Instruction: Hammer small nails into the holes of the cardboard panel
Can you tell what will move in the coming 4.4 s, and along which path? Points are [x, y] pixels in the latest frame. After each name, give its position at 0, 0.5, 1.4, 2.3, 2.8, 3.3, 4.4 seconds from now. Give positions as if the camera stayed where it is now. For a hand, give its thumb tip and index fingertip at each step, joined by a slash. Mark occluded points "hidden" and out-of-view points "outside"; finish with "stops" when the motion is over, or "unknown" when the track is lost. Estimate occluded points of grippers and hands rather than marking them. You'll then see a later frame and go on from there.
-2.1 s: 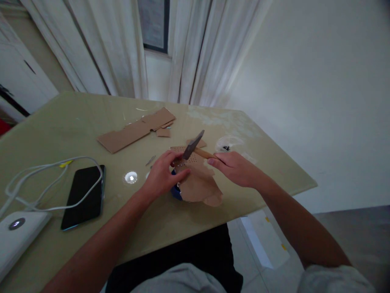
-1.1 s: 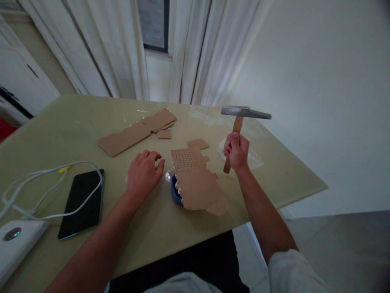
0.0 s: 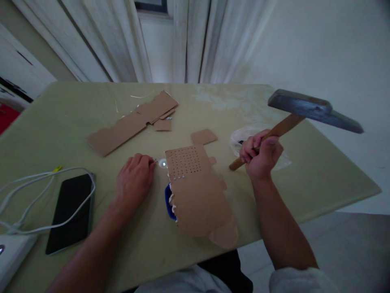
hammer with wooden handle: [290, 122] [284, 124] [284, 126] [284, 127] [286, 125] [285, 126] [283, 126]
small metal nail: [155, 161] [150, 148] [186, 172] [189, 168] [188, 170] [191, 171] [193, 173]
left hand: [153, 163]/[153, 167] [150, 152]/[149, 147] [179, 169]/[179, 168] [183, 169]/[187, 165] [184, 171]/[188, 166] [186, 172]/[192, 168] [188, 174]/[191, 173]

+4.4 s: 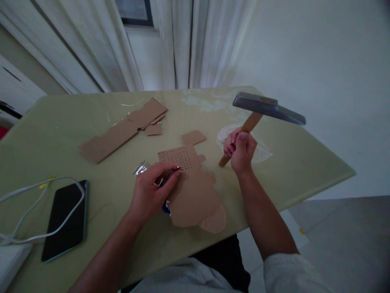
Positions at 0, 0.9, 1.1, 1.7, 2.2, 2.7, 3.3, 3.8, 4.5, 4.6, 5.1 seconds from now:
hammer with wooden handle: [252, 121] [208, 148] [202, 151] [198, 149] [195, 153] [194, 155] [197, 152] [199, 150] [196, 160] stops
left hand: [177, 171]/[179, 170] [178, 171]/[181, 168] [178, 171]/[181, 168] [178, 171]/[181, 167] [178, 171]/[182, 167] [178, 172]/[182, 168] [179, 171]/[182, 168] [180, 172]/[182, 170] [183, 174]/[183, 162] [183, 175]/[182, 159] [183, 175]/[181, 156]
right hand: [244, 130]/[234, 143] [212, 159]/[228, 171] [211, 163]/[232, 173] [204, 162]/[227, 173] [204, 164]/[227, 175] [204, 165]/[225, 176] [205, 164]/[227, 176] [205, 163]/[227, 176] [206, 169]/[227, 180] stops

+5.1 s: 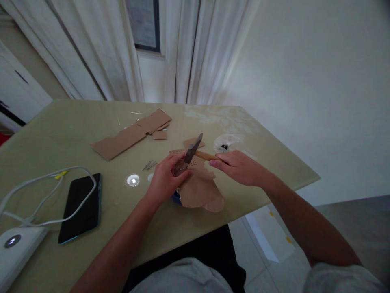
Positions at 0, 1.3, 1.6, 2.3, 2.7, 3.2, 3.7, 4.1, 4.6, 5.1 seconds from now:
hammer with wooden handle: [201, 155] [226, 122] [238, 128] [245, 130] stops
right hand: [207, 162]/[223, 171] [224, 126]/[221, 141] [234, 133]/[227, 147] [238, 134]/[231, 147] stops

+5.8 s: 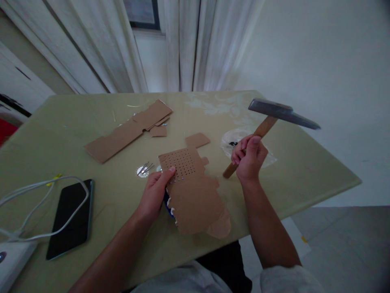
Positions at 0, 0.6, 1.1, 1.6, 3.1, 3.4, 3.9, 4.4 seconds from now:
small metal nail: hidden hidden hidden hidden [140, 153] [165, 160] [188, 170] [189, 173]
left hand: [179, 168]/[178, 179] [176, 165]/[176, 169] [179, 168]/[177, 171] [162, 160]/[165, 162] [138, 156]/[139, 151] [159, 158]/[158, 157] [185, 168]/[186, 168] [187, 172]/[188, 171]

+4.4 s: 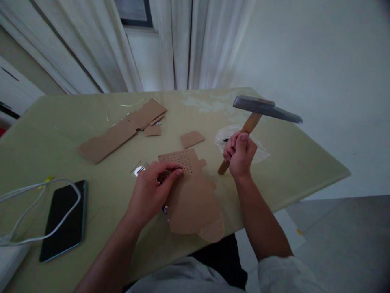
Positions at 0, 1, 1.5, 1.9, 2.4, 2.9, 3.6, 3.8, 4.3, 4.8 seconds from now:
hammer with wooden handle: [251, 123] [251, 123] [251, 123] [251, 124] [251, 124] [251, 124] [251, 124] [251, 124] [252, 123] [225, 152]
right hand: [244, 131]/[233, 146] [244, 131]/[233, 146] [244, 131]/[233, 146] [245, 131]/[234, 146] [244, 131]/[233, 146] [244, 131]/[233, 146] [244, 130]/[233, 146] [244, 130]/[233, 146] [245, 128]/[234, 144] [225, 167]/[240, 177]

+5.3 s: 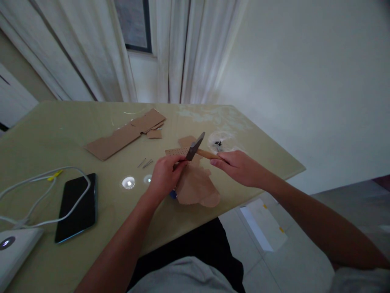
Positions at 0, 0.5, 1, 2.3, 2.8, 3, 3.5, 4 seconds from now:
hammer with wooden handle: [202, 152] [202, 150] [206, 143] [199, 155] [199, 156] [199, 155] [195, 159] [219, 119]
left hand: [185, 161]/[189, 161] [185, 161]/[189, 161] [185, 162]/[188, 162] [186, 164]/[188, 166] [191, 171]/[189, 161] [191, 170]/[189, 160] [190, 170]/[185, 150] [166, 150]/[164, 153]
right hand: [209, 159]/[225, 170] [208, 157]/[225, 169] [209, 152]/[225, 164] [206, 160]/[222, 170] [206, 163]/[221, 173] [205, 163]/[220, 173] [204, 164]/[218, 172] [217, 124]/[218, 139]

